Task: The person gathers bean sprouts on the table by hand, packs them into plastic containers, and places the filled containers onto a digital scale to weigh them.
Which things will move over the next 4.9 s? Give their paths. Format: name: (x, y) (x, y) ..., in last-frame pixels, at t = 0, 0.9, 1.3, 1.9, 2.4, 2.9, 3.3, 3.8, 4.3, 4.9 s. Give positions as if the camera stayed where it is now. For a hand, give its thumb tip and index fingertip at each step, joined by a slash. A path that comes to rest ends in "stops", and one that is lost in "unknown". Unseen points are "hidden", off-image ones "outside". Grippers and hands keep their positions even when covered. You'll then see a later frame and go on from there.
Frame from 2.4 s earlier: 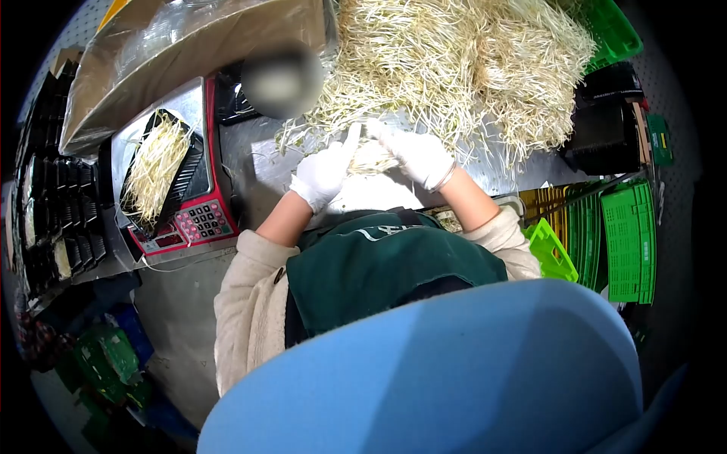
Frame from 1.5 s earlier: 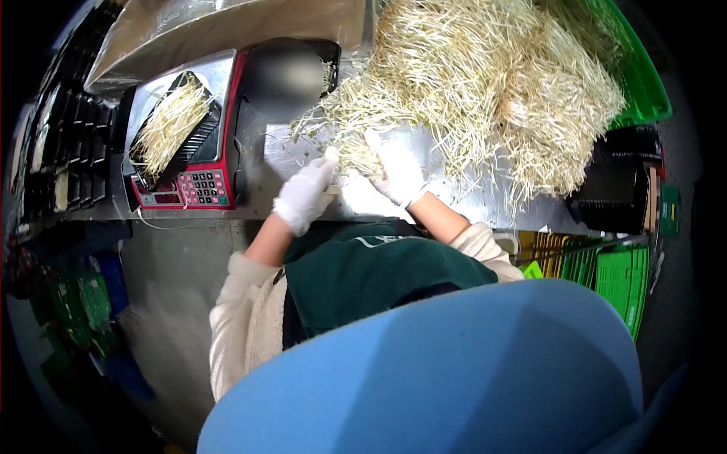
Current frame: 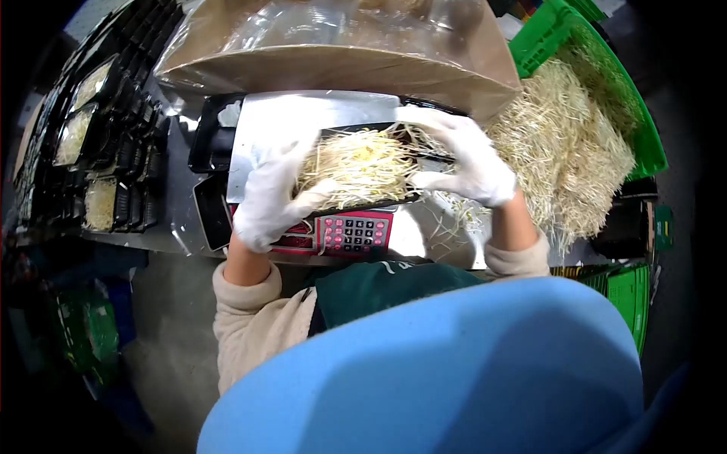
black tray filled with bean sprouts: (354, 168) (360, 165) (363, 168) (382, 165) (368, 166) (368, 166) (368, 166) (371, 164) (361, 167) (361, 167)
handful of bean sprouts: (358, 166) (379, 164) (367, 167) hidden hidden hidden hidden hidden hidden hidden
small bunch of bean sprouts: hidden hidden hidden hidden hidden hidden (493, 182) (484, 192) (483, 197) (480, 211)
left hand: (327, 182)/(314, 137) (377, 183)/(370, 122) (362, 195)/(320, 113) (371, 193)/(363, 143) (348, 190)/(317, 153) (305, 206)/(278, 176) (386, 193)/(374, 138) (369, 179)/(362, 138) (467, 223)/(477, 179) (452, 232)/(458, 192)
right hand: (417, 183)/(409, 115) (480, 133)/(470, 120) (427, 152)/(416, 107) (430, 204)/(424, 171) (482, 181)/(482, 137) (457, 161)/(465, 129) (511, 170)/(508, 159) (493, 208)/(490, 189) (477, 225)/(486, 197) (502, 201)/(499, 186)

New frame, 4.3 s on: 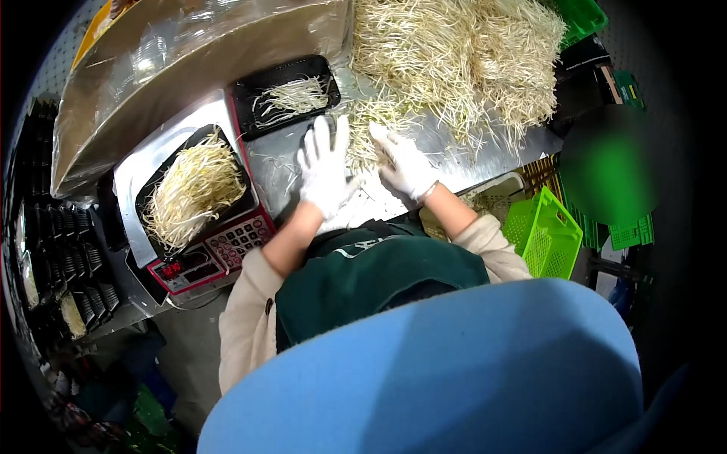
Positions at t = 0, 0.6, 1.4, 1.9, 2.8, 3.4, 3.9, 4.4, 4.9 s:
small bunch of bean sprouts: (366, 134) (372, 150) (361, 162) (379, 150) (375, 158) (420, 134) (282, 98) stops
clump of sprout scraps: hidden hidden hidden hidden hidden (381, 138) (381, 138) (380, 158) (414, 158)
left hand: (358, 172)/(342, 120) (349, 188)/(332, 144) (335, 197)/(324, 167) (351, 189)/(316, 152) (350, 204)/(346, 169) (329, 184)/(314, 162) (333, 202)/(320, 169) (350, 222)/(340, 192) (411, 178)/(398, 137)
right hand: (377, 166)/(375, 131) (397, 126)/(387, 112) (385, 158)/(381, 147) (462, 171)/(457, 136) (419, 173)/(407, 138) (428, 132)/(423, 116) (310, 94)/(287, 55) (387, 171)/(369, 143) (419, 173)/(424, 133)

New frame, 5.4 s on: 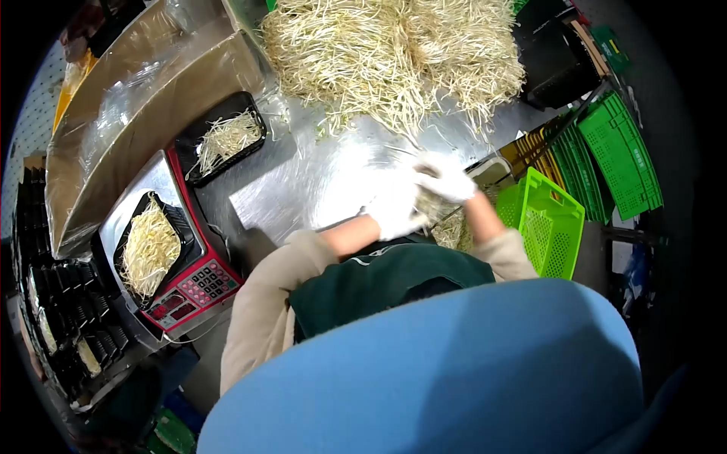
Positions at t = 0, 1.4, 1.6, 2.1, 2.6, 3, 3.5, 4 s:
handful of bean sprouts: hidden (336, 168) (341, 156) (328, 176) (336, 178) (336, 169) (327, 194) (303, 163)
left hand: (432, 221)/(420, 202) (307, 220)/(273, 190) (330, 177)/(324, 144) (281, 225)/(274, 200) (309, 204)/(293, 172) (302, 212)/(297, 193) (311, 218)/(304, 208) (266, 273)/(264, 253)
right hand: (416, 181)/(413, 167) (361, 187)/(347, 132) (352, 179)/(343, 143) (337, 129)/(337, 121) (365, 183)/(350, 145) (354, 156)/(347, 152) (338, 221)/(320, 176) (290, 170)/(274, 158)

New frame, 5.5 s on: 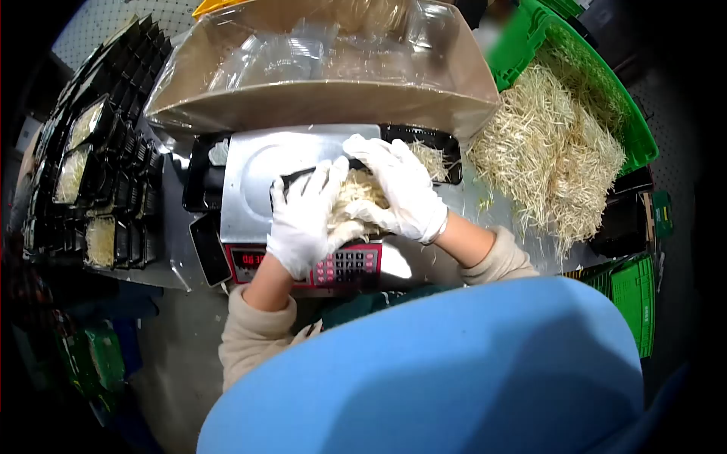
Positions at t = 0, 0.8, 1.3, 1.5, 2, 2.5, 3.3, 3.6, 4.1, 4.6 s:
clear plastic lid: hidden (375, 62) (428, 199) (354, 219) (444, 215) (365, 229) (343, 197) (343, 191) (346, 189) (340, 184)
left hand: (358, 228)/(338, 167) (357, 228)/(336, 160) (314, 242)/(258, 154) (278, 234)/(275, 201) (314, 208)/(313, 161) (322, 264)/(327, 244) (278, 184)/(281, 175) (288, 185)/(283, 172) (291, 188)/(294, 175) (365, 246)/(382, 249)
right hand: (353, 206)/(353, 152) (390, 60)/(399, 58) (463, 172)/(461, 171) (425, 243)/(415, 201) (510, 201)/(501, 175) (419, 223)/(412, 192) (357, 145)/(361, 155) (363, 150)/(368, 156) (370, 153)/(370, 155) (360, 114)/(379, 130)

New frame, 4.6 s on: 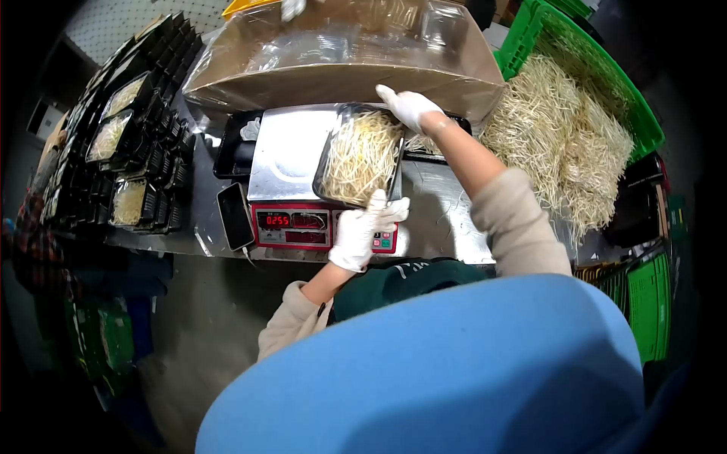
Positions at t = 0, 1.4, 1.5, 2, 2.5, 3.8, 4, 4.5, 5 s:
black tray filled with bean sprouts: (361, 155) (352, 154) (353, 153) (350, 151) (341, 150) (117, 165) stops
clear plastic lid: (361, 154) (351, 153) (352, 151) (350, 150) (341, 149) (114, 163) stops
stack of packed sprout trays: (145, 203) (145, 203) (145, 203) (145, 203) (145, 203) (145, 211) (145, 211) (144, 199) (150, 187)
left hand: (382, 193)/(398, 203) (302, 176)/(327, 185) (337, 176)/(361, 186) (353, 175)/(369, 185) (357, 193)/(366, 198) (130, 226)/(137, 215) (131, 226)/(136, 217) (132, 214)/(140, 202) (140, 204)/(145, 197)
right hand: (378, 87)/(396, 106) (390, 168)/(393, 190) (390, 170)/(394, 194) (388, 171)/(384, 194) (375, 177)/(378, 205) (386, 195)/(376, 199) (380, 180)/(367, 208) stops

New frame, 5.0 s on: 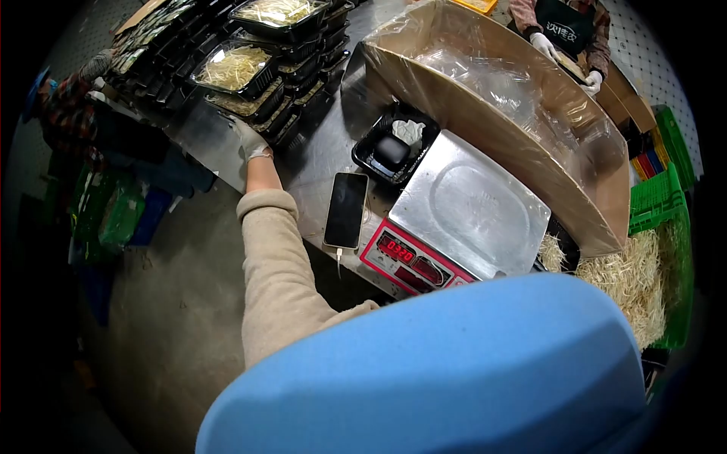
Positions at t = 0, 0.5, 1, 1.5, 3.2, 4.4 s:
left hand: (234, 121)/(241, 114) (348, 177)/(353, 165) (544, 392)/(543, 385) (530, 339)/(530, 313) (508, 273)/(489, 249) (538, 414)/(548, 405)
right hand: (517, 278)/(483, 294) (519, 286)/(494, 282) (561, 340)/(560, 325) (609, 367)/(625, 366) (545, 307)/(559, 282) (552, 405)/(545, 407)

